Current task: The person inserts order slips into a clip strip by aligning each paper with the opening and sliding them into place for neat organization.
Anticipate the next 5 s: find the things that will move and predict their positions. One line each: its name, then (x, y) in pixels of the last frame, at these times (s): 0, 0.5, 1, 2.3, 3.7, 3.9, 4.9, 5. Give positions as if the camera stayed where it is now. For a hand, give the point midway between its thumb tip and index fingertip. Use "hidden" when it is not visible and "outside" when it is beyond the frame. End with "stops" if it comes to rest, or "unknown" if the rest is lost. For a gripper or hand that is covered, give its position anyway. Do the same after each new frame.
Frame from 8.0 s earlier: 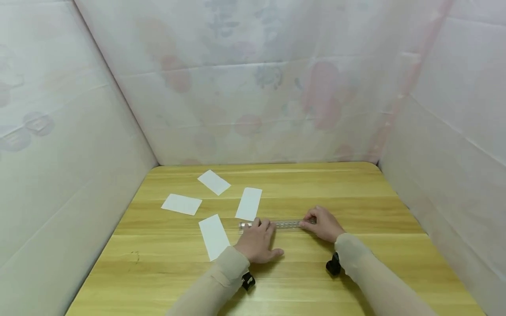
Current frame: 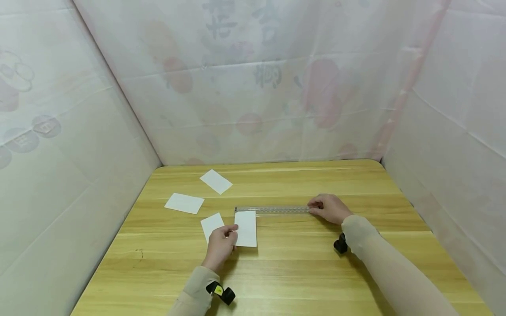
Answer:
right hand: (316, 210) (317, 210) (316, 210) (317, 211) (327, 207) stops

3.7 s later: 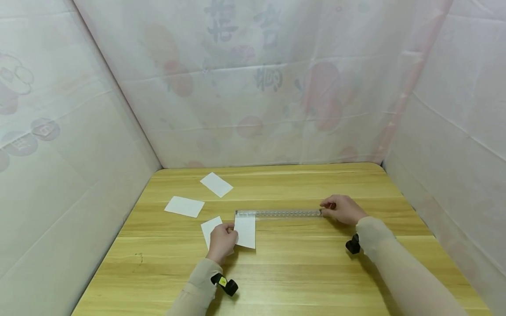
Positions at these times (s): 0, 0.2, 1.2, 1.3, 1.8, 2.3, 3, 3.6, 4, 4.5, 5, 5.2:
white paper order slip: (245, 230) (245, 229) (246, 228) (247, 228) (248, 228) (250, 227) (253, 228) (254, 229) stops
left hand: (241, 229) (242, 230) (243, 229) (244, 229) (245, 228) (247, 227) (251, 227) stops

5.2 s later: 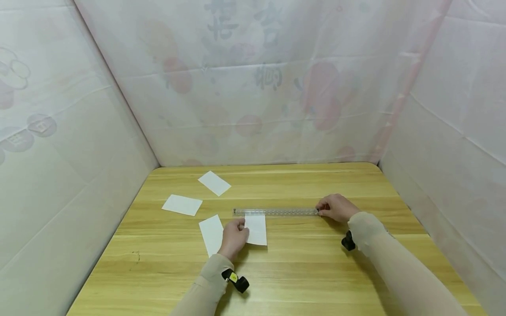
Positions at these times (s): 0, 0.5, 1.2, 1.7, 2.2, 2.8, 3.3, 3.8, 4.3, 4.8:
white paper order slip: (255, 227) (257, 228) (260, 228) (261, 228) (263, 229) (264, 229) (268, 229) (272, 229) stops
left hand: (253, 225) (254, 226) (257, 225) (259, 225) (261, 226) (262, 225) (266, 226) (270, 226) stops

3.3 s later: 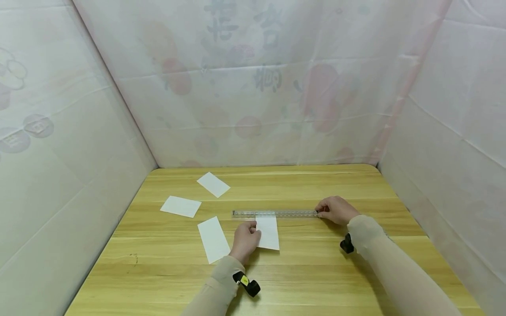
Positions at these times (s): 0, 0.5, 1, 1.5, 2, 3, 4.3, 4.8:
white paper order slip: (267, 231) (271, 231) (273, 231) (275, 231) (277, 231) stops
left hand: (265, 228) (269, 228) (272, 227) (271, 227) (274, 226) (276, 227) (277, 232) (280, 235)

